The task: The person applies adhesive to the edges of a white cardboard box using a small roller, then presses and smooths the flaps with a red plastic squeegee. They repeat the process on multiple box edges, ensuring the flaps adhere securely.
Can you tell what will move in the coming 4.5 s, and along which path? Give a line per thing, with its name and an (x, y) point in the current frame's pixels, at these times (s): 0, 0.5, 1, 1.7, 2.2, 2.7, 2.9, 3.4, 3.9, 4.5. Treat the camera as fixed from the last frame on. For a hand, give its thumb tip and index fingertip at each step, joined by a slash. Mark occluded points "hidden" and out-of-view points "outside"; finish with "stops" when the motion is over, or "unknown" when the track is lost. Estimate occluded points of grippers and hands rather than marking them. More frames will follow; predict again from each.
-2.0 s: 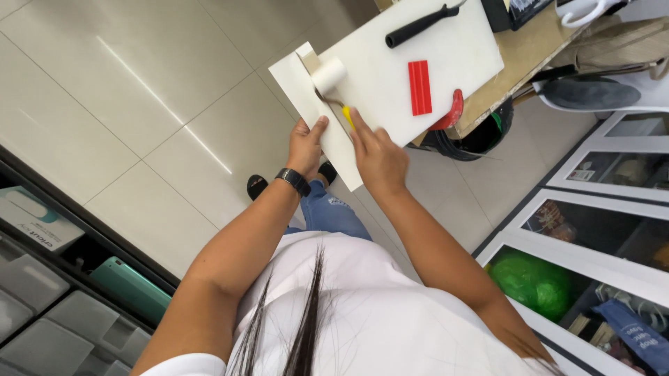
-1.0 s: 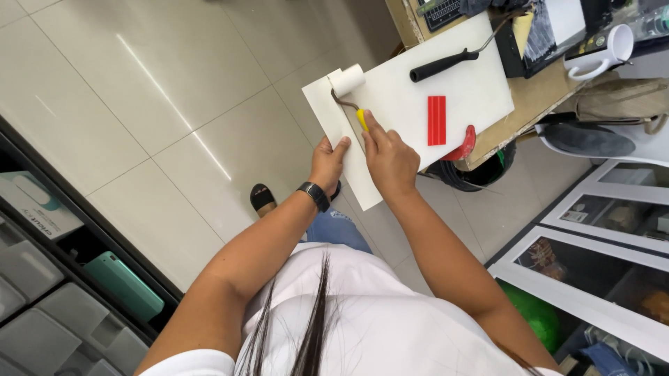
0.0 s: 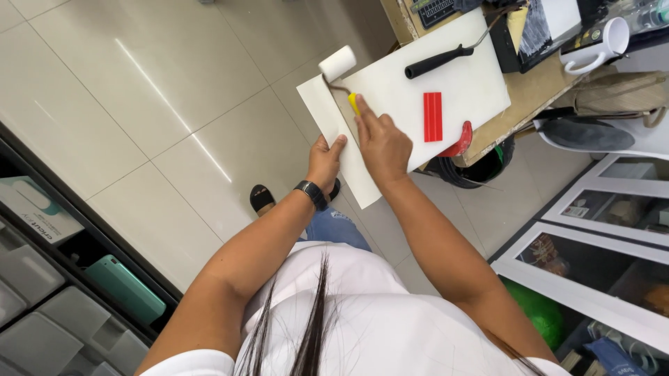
small roller with yellow handle: (347, 90) (340, 91) (346, 102) (378, 156) (399, 191) (541, 93) (535, 48) (533, 43) hidden hidden
red plastic squeegee: (433, 117) (433, 117) (433, 117) (433, 117) (433, 117) (433, 117) (433, 117) (433, 104) (421, 110) (419, 263)
white cardboard box piece: (340, 138) (334, 137) (334, 137) (341, 134) (346, 131) (350, 126) (357, 129) (379, 113) (374, 114) (377, 122)
left hand: (343, 130)/(345, 132) (343, 131)/(343, 131) (344, 132)/(344, 131) (345, 132)/(343, 129) (345, 131)/(343, 127) (358, 138)/(349, 128) (372, 148)/(365, 144) (378, 139)/(384, 130) (367, 115)/(370, 108) (369, 123)/(380, 113)
right hand: (359, 118)/(359, 97) (354, 126)/(355, 104) (358, 135)/(360, 113) (389, 185)/(390, 166) (410, 219)/(410, 201) (536, 117)/(545, 100) (533, 60)/(542, 48) (428, 103)/(450, 98) (390, 107)/(439, 93) (414, 245)/(422, 248)

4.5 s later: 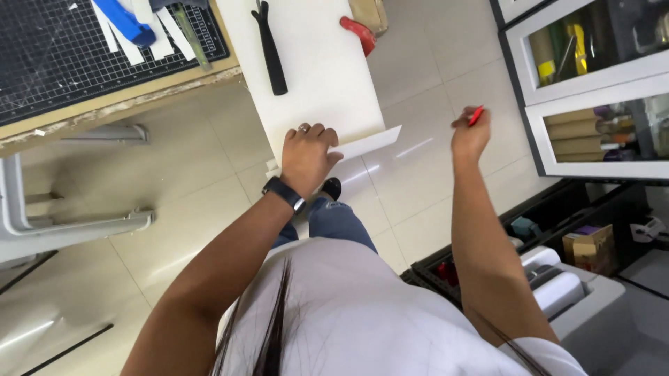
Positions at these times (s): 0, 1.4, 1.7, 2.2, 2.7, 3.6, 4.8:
red plastic squeegee: (476, 116) (362, 158) (376, 160) (368, 142) (410, 124) (396, 137) (385, 138)
left hand: (337, 156)/(332, 146) (329, 150)/(331, 128) (335, 189)/(348, 157) (319, 173)/(336, 142) (318, 172)/(335, 140) (312, 168)/(336, 138) (319, 172)/(334, 139)
right hand: (455, 116)/(462, 109) (350, 143)/(363, 152) (357, 144)/(384, 147) (374, 153)/(377, 128) (407, 138)/(414, 114) (401, 137)/(401, 115) (380, 150)/(392, 125)

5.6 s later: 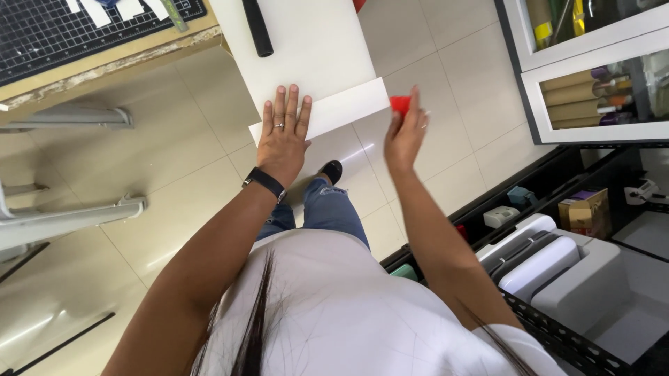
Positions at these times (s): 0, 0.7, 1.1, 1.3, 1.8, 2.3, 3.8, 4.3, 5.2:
red plastic squeegee: (400, 106) (371, 105) (355, 108) (320, 120) (318, 122) (269, 137) (260, 143) (254, 137) (265, 141)
left hand: (308, 141)/(307, 98) (309, 141)/(307, 97) (289, 150)/(222, 107) (295, 149)/(248, 116) (304, 145)/(267, 118) (291, 149)/(262, 116) (297, 147)/(277, 122) (296, 146)/(272, 119) (302, 145)/(271, 118)
right hand: (399, 113)/(416, 89) (365, 119)/(378, 90) (355, 122)/(368, 93) (328, 134)/(331, 102) (314, 137)/(319, 102) (280, 145)/(272, 113) (277, 142)/(248, 133) (274, 138)/(246, 127) (280, 140)/(261, 136)

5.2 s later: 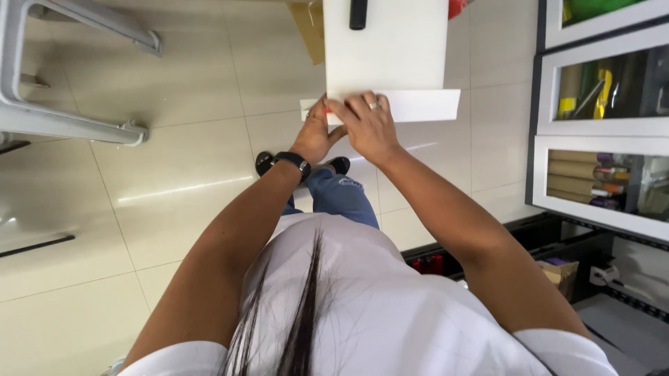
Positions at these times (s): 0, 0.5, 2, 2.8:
red plastic squeegee: (329, 110) (330, 112) (341, 118) (406, 106)
left hand: (354, 127)/(332, 92) (351, 128)/(332, 94) (362, 125)/(337, 91) (358, 150)/(342, 88)
right hand: (343, 114)/(328, 104) (346, 113)/(327, 98) (351, 117)/(338, 101) (400, 121)/(410, 101)

